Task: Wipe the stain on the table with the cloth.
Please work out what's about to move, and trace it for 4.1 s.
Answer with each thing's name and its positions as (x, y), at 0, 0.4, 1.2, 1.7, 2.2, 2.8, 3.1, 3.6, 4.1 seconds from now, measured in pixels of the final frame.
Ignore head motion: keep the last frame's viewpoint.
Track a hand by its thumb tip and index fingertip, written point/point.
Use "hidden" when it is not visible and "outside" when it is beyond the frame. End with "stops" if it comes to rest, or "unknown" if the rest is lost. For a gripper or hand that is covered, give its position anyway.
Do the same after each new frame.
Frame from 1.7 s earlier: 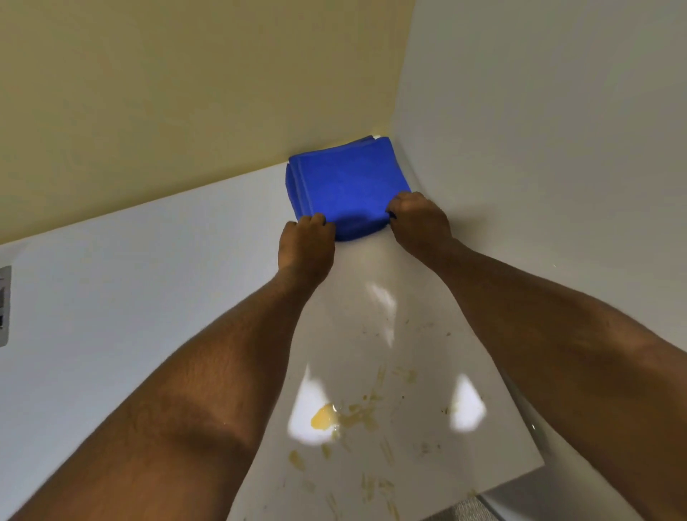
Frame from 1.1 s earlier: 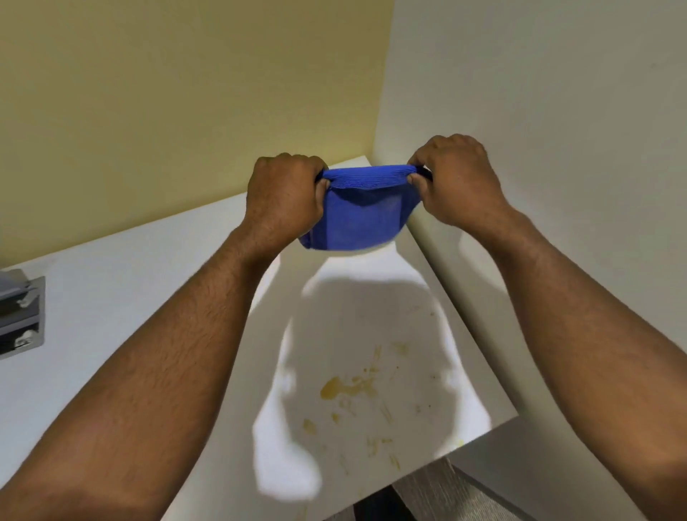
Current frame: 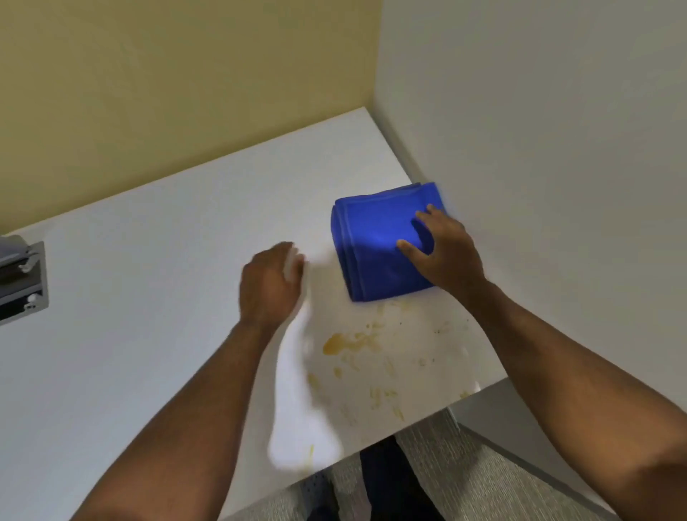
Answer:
blue cloth: (389, 242) (392, 243) (386, 244) (353, 251) (278, 276) (424, 262) (405, 292) (420, 301) (459, 329)
left hand: (299, 257)/(295, 261) (246, 314)/(223, 294) (192, 384)/(176, 357) (191, 383)/(177, 355) (191, 385)/(177, 355) (194, 381)/(173, 356) (194, 382)/(171, 355) (205, 395)/(180, 371) (216, 433)/(192, 401)
right hand: (402, 244)/(422, 218) (365, 243)/(382, 210) (366, 243)/(375, 216) (326, 258)/(333, 229) (269, 279)/(265, 252) (409, 264)/(420, 235) (397, 294)/(393, 264) (399, 303)/(397, 275) (449, 322)/(448, 291)

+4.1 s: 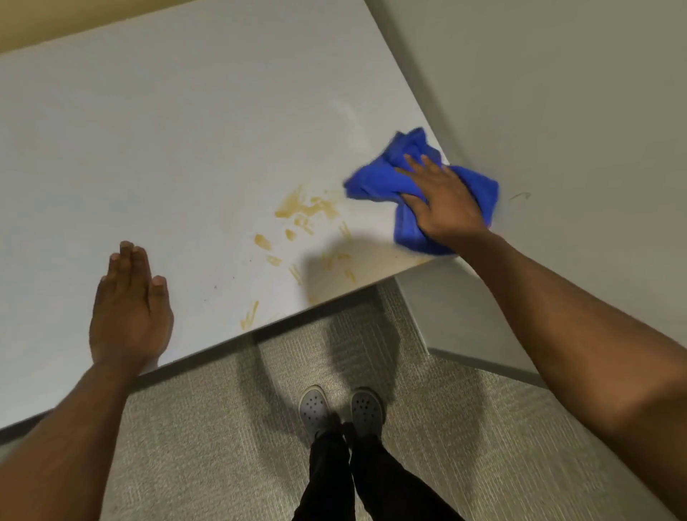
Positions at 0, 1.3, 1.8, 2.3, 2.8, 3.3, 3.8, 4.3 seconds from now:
blue cloth: (423, 193) (373, 205) (331, 204) (326, 216) (211, 297) (200, 329) (314, 283) (421, 241)
left hand: (153, 283)/(130, 256) (143, 292)/(120, 265) (144, 293)/(119, 264) (132, 294)/(118, 261) (108, 293)/(100, 261) (116, 289)/(116, 262) (139, 298)/(112, 264) (148, 297)/(114, 262)
right hand: (413, 185)/(416, 157) (357, 196)/(365, 169) (308, 195)/(316, 167) (303, 216)/(310, 188) (189, 325)/(173, 297) (215, 343)/(175, 334) (333, 295)/(295, 279) (408, 241)/(441, 218)

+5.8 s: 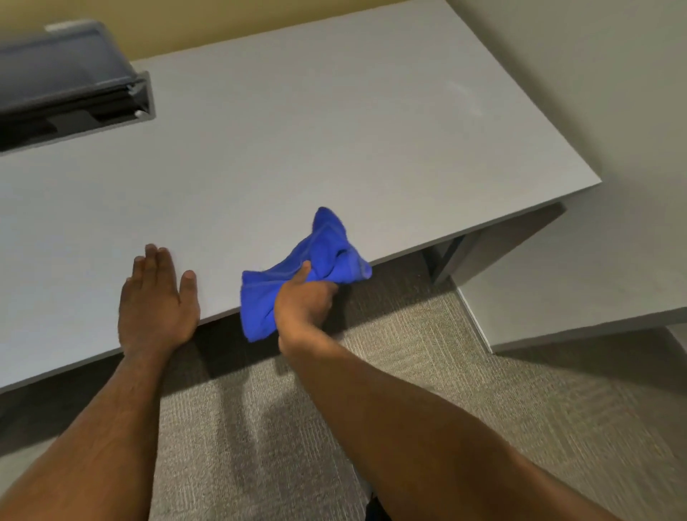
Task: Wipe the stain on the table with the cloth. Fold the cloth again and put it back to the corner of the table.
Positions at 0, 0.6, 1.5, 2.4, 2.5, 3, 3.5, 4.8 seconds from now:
blue cloth: (303, 274) (378, 183) (394, 205) (413, 197) (415, 187) (392, 100) (413, 35) outside
left hand: (188, 274)/(159, 252) (182, 274)/(161, 254) (324, 212)/(323, 236) (402, 209)/(396, 220) (397, 193)/(390, 206) (352, 113)/(322, 92) (355, 11)/(337, 16) (409, 26)/(386, 22)
right hand: (297, 266)/(308, 281) (362, 173)/(388, 160) (429, 199)/(433, 199) (448, 191)/(450, 190) (448, 169)/(451, 170) (457, 111)/(441, 94) (474, 1)/outside (427, 15)/(429, 24)

